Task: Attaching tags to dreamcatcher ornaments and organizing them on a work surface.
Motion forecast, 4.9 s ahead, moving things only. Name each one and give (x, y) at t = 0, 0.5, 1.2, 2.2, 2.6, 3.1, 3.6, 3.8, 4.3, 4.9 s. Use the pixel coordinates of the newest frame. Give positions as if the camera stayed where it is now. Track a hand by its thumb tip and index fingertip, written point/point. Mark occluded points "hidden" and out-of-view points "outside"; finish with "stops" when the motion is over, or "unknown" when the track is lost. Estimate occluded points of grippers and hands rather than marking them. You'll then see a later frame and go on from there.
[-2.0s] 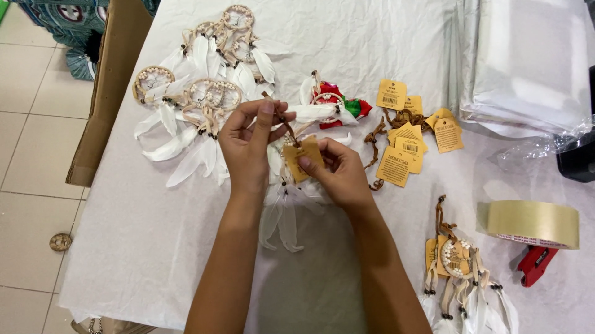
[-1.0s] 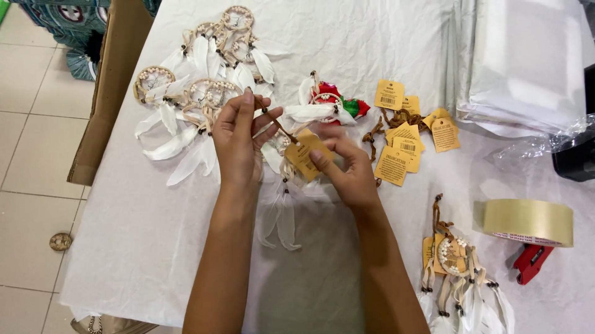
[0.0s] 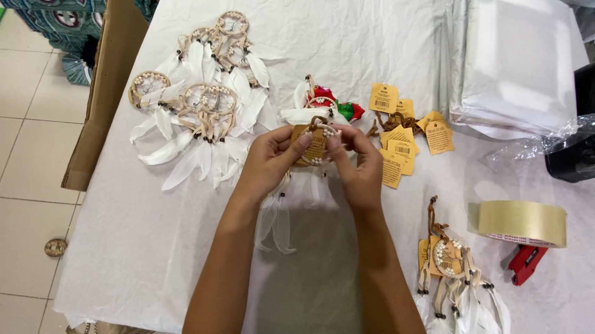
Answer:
white feather dreamcatcher with tag: (314, 146) (306, 156) (320, 155) (312, 161) (304, 152) (298, 153) (289, 145) (283, 145) (313, 103) (416, 23)
left hand: (314, 137)/(318, 129) (307, 127)/(312, 128) (271, 113)/(279, 107) (310, 132)/(308, 126) (298, 121)/(294, 118) (291, 125)/(289, 121) (268, 118)/(265, 114) (263, 118)/(261, 115) (317, 65)/(311, 63) outside
right hand: (329, 139)/(328, 127) (310, 144)/(312, 145) (325, 146)/(327, 152) (308, 163)/(314, 156) (308, 167)/(311, 165) (336, 155)/(335, 160) (325, 157)/(327, 152) (333, 149)/(328, 153) (318, 178)/(317, 190) (342, 168)/(328, 170)

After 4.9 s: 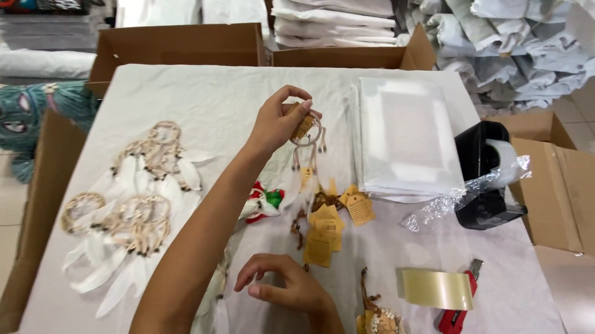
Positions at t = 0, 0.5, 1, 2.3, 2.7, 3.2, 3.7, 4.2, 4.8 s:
white feather dreamcatcher with tag: (306, 135) (318, 131) (307, 129) stops
white feather dreamcatcher with tag: (383, 324) (383, 324) (383, 324) outside (346, 168) (288, 106) (295, 125) stops
white feather dreamcatcher with tag: (381, 328) (381, 328) (381, 328) (381, 328) (381, 328) (381, 328) (381, 328) (386, 322) (326, 183)
left hand: (310, 101)/(308, 103) (332, 102)/(333, 103) (295, 117)/(288, 101) outside outside outside outside stops
right hand: (248, 289)/(240, 288) (256, 279)/(247, 277) (260, 279)/(251, 277) outside (349, 163)/(354, 150) (295, 88)/(296, 93) (363, 235)/(363, 240) (396, 322)/(378, 289) (333, 198)/(336, 175)

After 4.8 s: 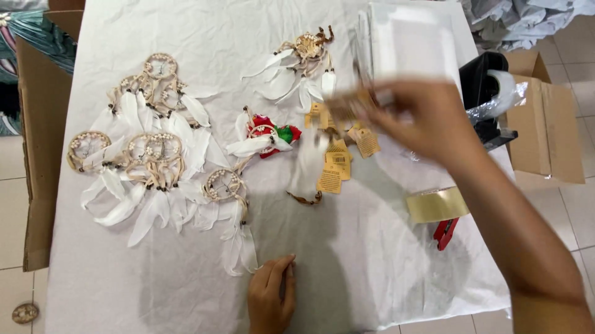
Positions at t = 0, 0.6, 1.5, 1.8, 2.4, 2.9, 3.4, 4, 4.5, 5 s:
white feather dreamcatcher with tag: (342, 109) (268, 73) stops
white feather dreamcatcher with beaded hoop: (261, 138) (261, 138) (263, 143) (266, 145) (261, 140) (260, 135) (270, 137) (277, 154) (300, 167) (321, 158)
yellow paper tag: (330, 179) (330, 179) (330, 179) (330, 179) (333, 173) (335, 179) (340, 175) (340, 168) (328, 208) (337, 202)
left hand: (290, 268)/(294, 257) (271, 223)/(280, 222) (237, 155)/(250, 155) (251, 157)/(263, 160) (247, 145)/(259, 149) (264, 149)/(261, 147) (255, 142)/(253, 137) (268, 146)/(262, 142) (297, 157)/(286, 151) (294, 165)/(286, 143)
right hand: (358, 117)/(359, 96) (296, 31)/(300, 5) (298, 196)/(303, 191) (352, 169)/(352, 170) (325, 181)/(340, 172) (338, 168)/(352, 159) (354, 158)/(358, 151) (362, 155)/(360, 149) (326, 168)/(318, 167) (339, 162)/(334, 172)

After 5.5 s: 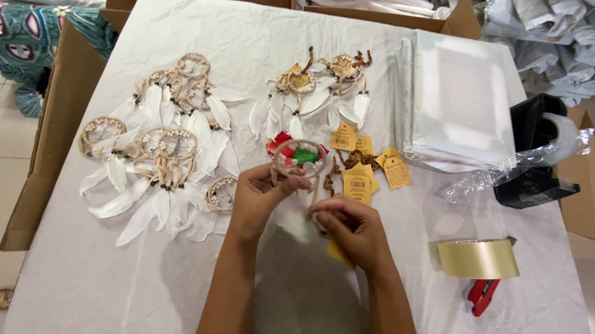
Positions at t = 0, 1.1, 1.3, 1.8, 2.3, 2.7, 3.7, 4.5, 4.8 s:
white feather dreamcatcher with beaded hoop: (298, 161) (305, 162) (292, 155) (319, 176) (370, 175) (387, 172) (355, 183) (375, 199) (314, 205)
yellow paper tag: (339, 252) (341, 253) (340, 257) (358, 246) (376, 233) (391, 228) (373, 242) (393, 239) (352, 252)
left hand: (310, 178)/(297, 182) (305, 179)/(302, 176) (289, 169)/(291, 169) (313, 197)/(310, 198) (320, 218)/(321, 202) (301, 192)/(311, 210) (320, 213)/(319, 206) (279, 244)/(281, 237) (301, 224)/(299, 208)
right hand: (313, 216)/(311, 208) (323, 210)/(322, 207) (319, 217)/(319, 215) (354, 195)/(343, 181) (391, 187)/(386, 193) (405, 187)/(398, 193) (375, 193)/(368, 197) (400, 192)/(394, 207) (335, 205)/(337, 210)

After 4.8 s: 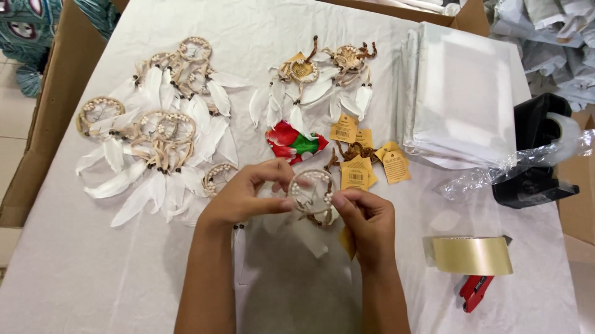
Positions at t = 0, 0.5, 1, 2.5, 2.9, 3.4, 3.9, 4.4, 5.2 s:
white feather dreamcatcher with beaded hoop: (311, 192) (258, 138) (284, 168) (305, 230) stops
yellow paper tag: (348, 241) (352, 249) (357, 242) (349, 242) (358, 228) (352, 228) (353, 233) (364, 227) (362, 223)
brown knotted cord loop: (319, 220) (319, 220) (316, 198) (303, 185) (320, 180) (325, 188) (334, 183) (347, 190) (358, 190)
left hand: (297, 211)/(296, 195) (240, 138)/(245, 138) (276, 171)/(276, 154) (293, 162)/(291, 162) (290, 179)/(289, 173) (297, 187)/(300, 168) (331, 202)/(339, 184) (328, 200)/(327, 195) (321, 201)/(325, 196)
right hand: (333, 193)/(335, 199) (328, 219)/(324, 211) (340, 213)/(335, 203) (324, 204)/(327, 199) (351, 184)/(358, 179) (351, 184)/(355, 178) (346, 186)/(345, 176) (366, 180)/(369, 171) (366, 178)/(370, 170)

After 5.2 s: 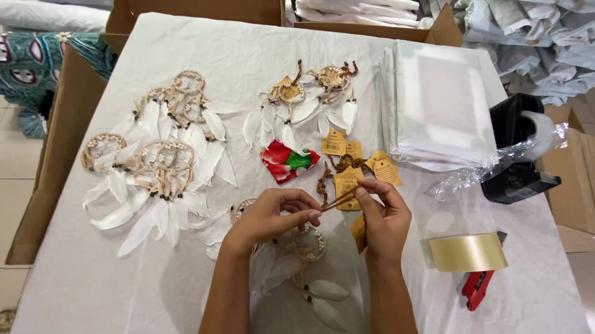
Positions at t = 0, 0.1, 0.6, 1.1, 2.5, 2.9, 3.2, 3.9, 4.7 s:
white feather dreamcatcher with beaded hoop: (308, 244) (308, 244) (308, 244) (308, 244) (308, 244) (306, 240) (297, 220) (298, 203) (294, 204)
yellow paper tag: (359, 233) (360, 233) (355, 235) (347, 242) (347, 200) (345, 201) (342, 201) (316, 206) (317, 205)
brown knotted cord loop: (338, 200) (338, 201) (330, 205) (331, 201) hidden hidden hidden (284, 192) (285, 196)
left hand: (318, 215)/(322, 210) (317, 217)/(325, 202) (322, 223)/(326, 200) (328, 209)/(331, 200) (308, 231)/(296, 215) (307, 229)/(297, 221) (304, 211)/(294, 205) (303, 195)/(303, 191) (307, 199)/(307, 197)
right hand: (358, 190)/(361, 182) (357, 191)/(361, 182) (349, 193)/(354, 184) (337, 204)/(343, 194) (359, 188)/(358, 186) (356, 189)/(356, 186) (352, 189)/(354, 186) (325, 199)/(327, 195) (326, 197)/(333, 195)

